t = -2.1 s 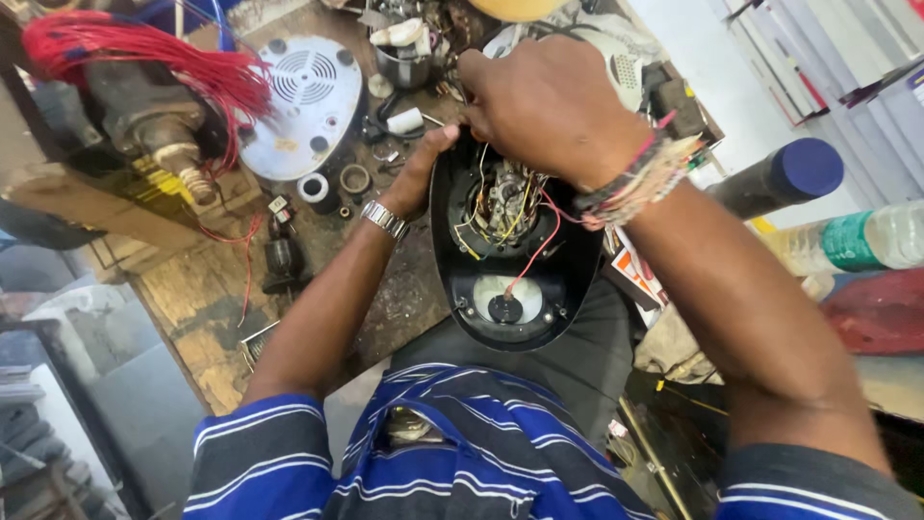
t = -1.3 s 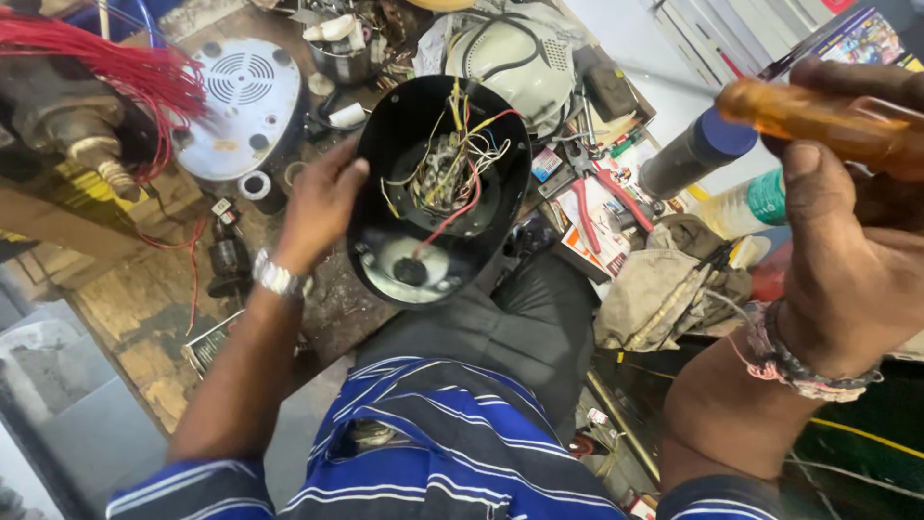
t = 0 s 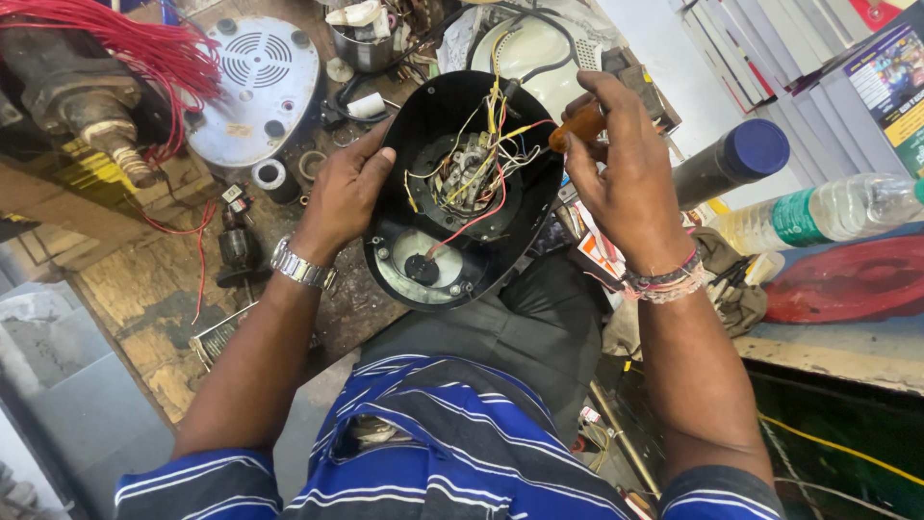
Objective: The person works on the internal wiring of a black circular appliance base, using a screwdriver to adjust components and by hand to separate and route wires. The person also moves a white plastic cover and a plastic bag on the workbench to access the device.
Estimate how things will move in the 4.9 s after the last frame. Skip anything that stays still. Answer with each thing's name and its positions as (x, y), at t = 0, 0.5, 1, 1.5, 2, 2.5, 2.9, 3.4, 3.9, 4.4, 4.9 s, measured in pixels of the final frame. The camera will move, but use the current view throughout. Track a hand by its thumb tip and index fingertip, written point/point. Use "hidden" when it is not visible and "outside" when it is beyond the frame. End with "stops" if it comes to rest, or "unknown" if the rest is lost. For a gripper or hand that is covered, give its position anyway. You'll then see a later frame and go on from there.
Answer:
orange-handled screwdriver: (575, 130) (573, 114) (577, 123) (573, 122) (579, 118) (574, 123) (572, 117) (585, 110) (562, 150) (457, 148) (430, 150)
right hand: (570, 142)/(584, 74) (550, 114)/(582, 62) (551, 130)/(587, 72) (561, 130)/(576, 83) (586, 133)/(578, 97) (579, 128)/(578, 96) (564, 121)/(570, 72) (578, 120)/(597, 66) (566, 170)/(606, 110) (469, 159)/(443, 94) (439, 160)/(390, 124)

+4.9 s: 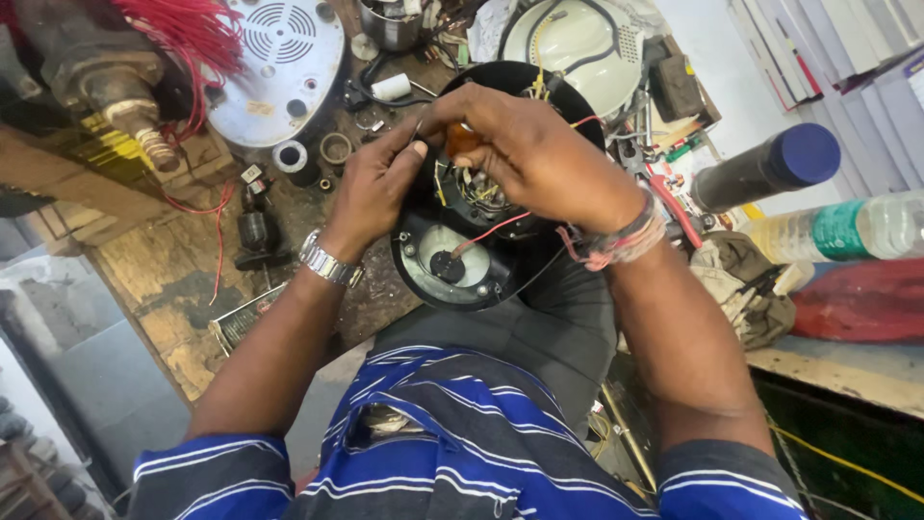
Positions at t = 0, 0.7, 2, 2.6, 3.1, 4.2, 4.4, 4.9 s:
orange-handled screwdriver: (461, 142) (778, 215) (639, 163) stops
left hand: (421, 147)/(424, 109) (413, 148)/(419, 109) (445, 322)/(456, 304) (450, 271)/(447, 248) (339, 445)/(336, 420) (325, 493)/(326, 468) (356, 395)/(366, 358) (394, 324)/(401, 290)
right hand: (471, 154)/(423, 115) (732, 225)/(807, 213) (669, 309)/(717, 259) (572, 295)/(600, 244) (584, 337)/(617, 291) (593, 332)/(616, 283) (586, 291)/(606, 243) (648, 279)/(682, 238)

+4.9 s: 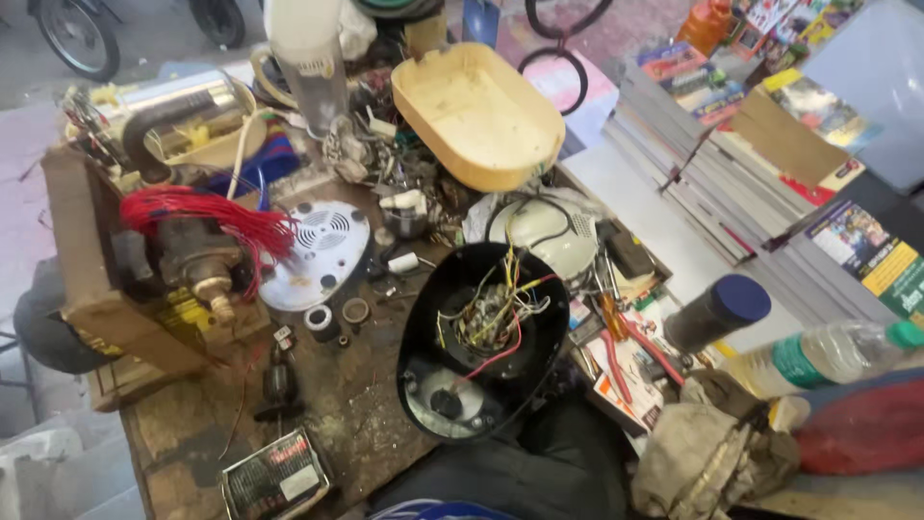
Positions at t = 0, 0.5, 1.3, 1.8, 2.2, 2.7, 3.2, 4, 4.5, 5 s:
bundle of coloured appliance wires: (510, 303) (510, 298) (488, 301) (480, 285) (494, 280) (485, 278) (491, 310) (535, 330) (531, 329) (487, 312)
left hand: (396, 451)/(403, 417) (473, 329)/(479, 308) (418, 253)/(421, 251) (436, 280)/(426, 282) (486, 298)/(478, 261) (476, 254)/(473, 231) (472, 264)/(451, 202) (479, 335)/(506, 318) (491, 305)/(501, 300) (427, 372)/(433, 365)
right hand: (613, 397)/(626, 357) (544, 289)/(544, 270) (525, 311)/(525, 298) (497, 333)/(478, 287) (516, 342)/(491, 337) (485, 301)/(494, 272) (511, 346)/(528, 324) (609, 358)/(607, 346) (593, 368)/(593, 357) (497, 356)/(511, 339)

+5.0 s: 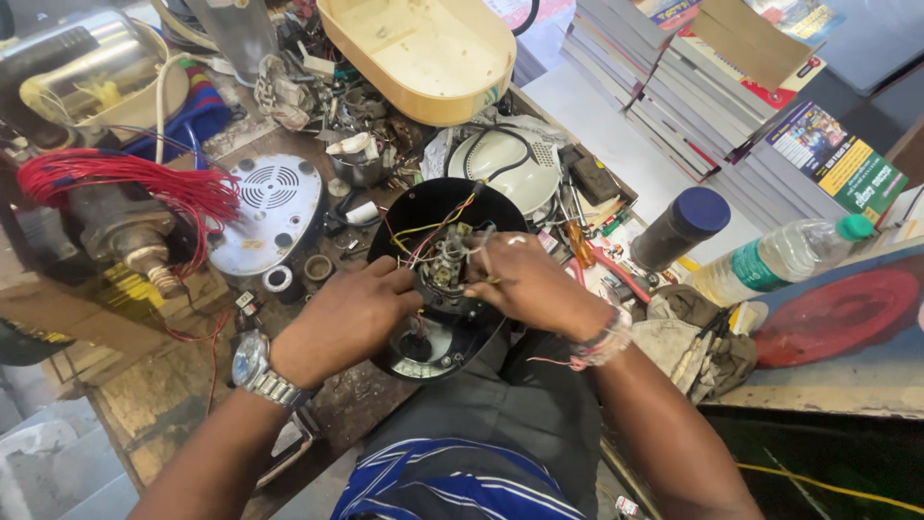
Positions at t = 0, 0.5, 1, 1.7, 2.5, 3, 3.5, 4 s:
bundle of coloured appliance wires: (450, 253) (461, 264) (498, 252) (476, 259) (500, 257) (502, 258) (495, 252) (479, 255)
left hand: (396, 320)/(402, 313) (380, 305)/(404, 291) (401, 317)/(405, 300) (509, 332)/(532, 280) (482, 270)/(486, 262) (497, 287)/(497, 279) (499, 296)/(505, 287) (489, 278)/(501, 271)
right hand: (466, 296)/(479, 278) (490, 316)/(489, 301) (606, 217)/(605, 207) (581, 330)/(568, 315) (576, 244)/(566, 221) (550, 246)/(543, 217) (520, 267)/(513, 236) (519, 259)/(517, 249)

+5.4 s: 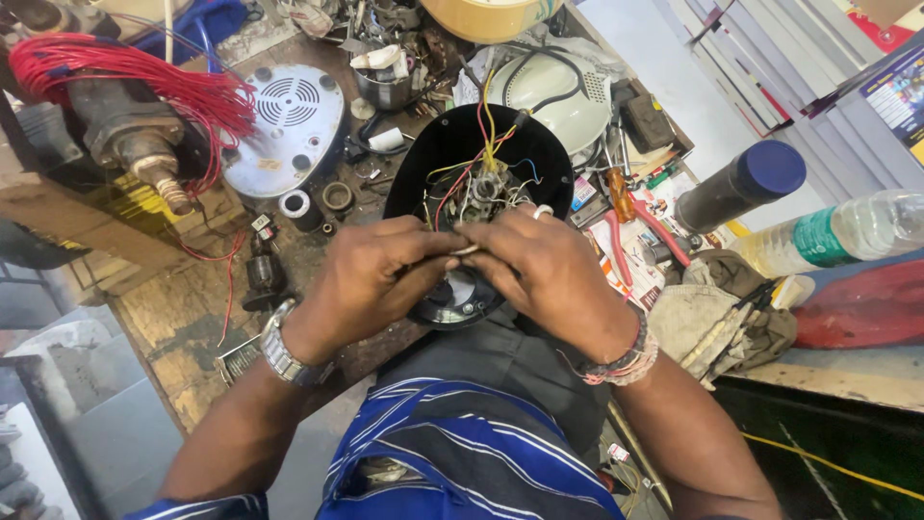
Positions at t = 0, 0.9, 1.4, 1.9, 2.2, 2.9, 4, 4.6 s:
black appliance base with motor: (479, 211) (440, 206) (438, 193) (457, 187) (457, 186) (458, 187) (463, 183) (453, 190)
bundle of coloured appliance wires: (474, 202) (466, 187) (472, 197) (483, 202) (483, 202) (484, 208) (489, 209) (489, 176)
left hand: (450, 263)/(458, 241) (370, 129)/(390, 121) (324, 113)/(358, 109) (370, 103)/(399, 107) (370, 107)/(398, 110) (372, 101)/(385, 109) (382, 103)/(397, 103) (350, 199)/(351, 184)
right hand: (477, 260)/(470, 228) (499, 238)/(490, 220) (467, 252)/(460, 231) (460, 258)/(453, 236) (460, 259)/(453, 237) (449, 264)/(446, 239) (463, 266)/(455, 239) (556, 204)/(536, 189)

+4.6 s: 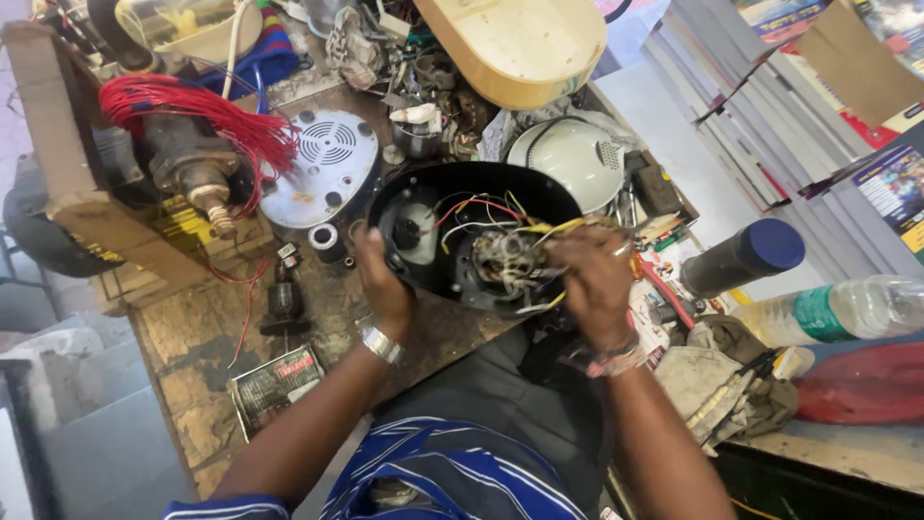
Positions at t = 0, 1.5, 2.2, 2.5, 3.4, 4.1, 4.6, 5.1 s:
black appliance base with motor: (474, 237) (525, 252) (532, 253) (533, 254) (539, 255) stops
bundle of coloured appliance wires: (508, 227) (543, 220) (550, 224) (550, 224) (556, 226) (558, 227) stops
left hand: (373, 236)/(373, 221) (425, 270)/(436, 246) (434, 274)/(440, 249) (435, 273)/(442, 247) (443, 274)/(448, 246) stops
right hand: (569, 259)/(552, 243) (492, 290)/(483, 279) (501, 297)/(490, 285) (500, 296)/(490, 286) (507, 295)/(495, 285) (504, 299)/(495, 287) (514, 299)/(504, 287) (506, 298)/(496, 287)

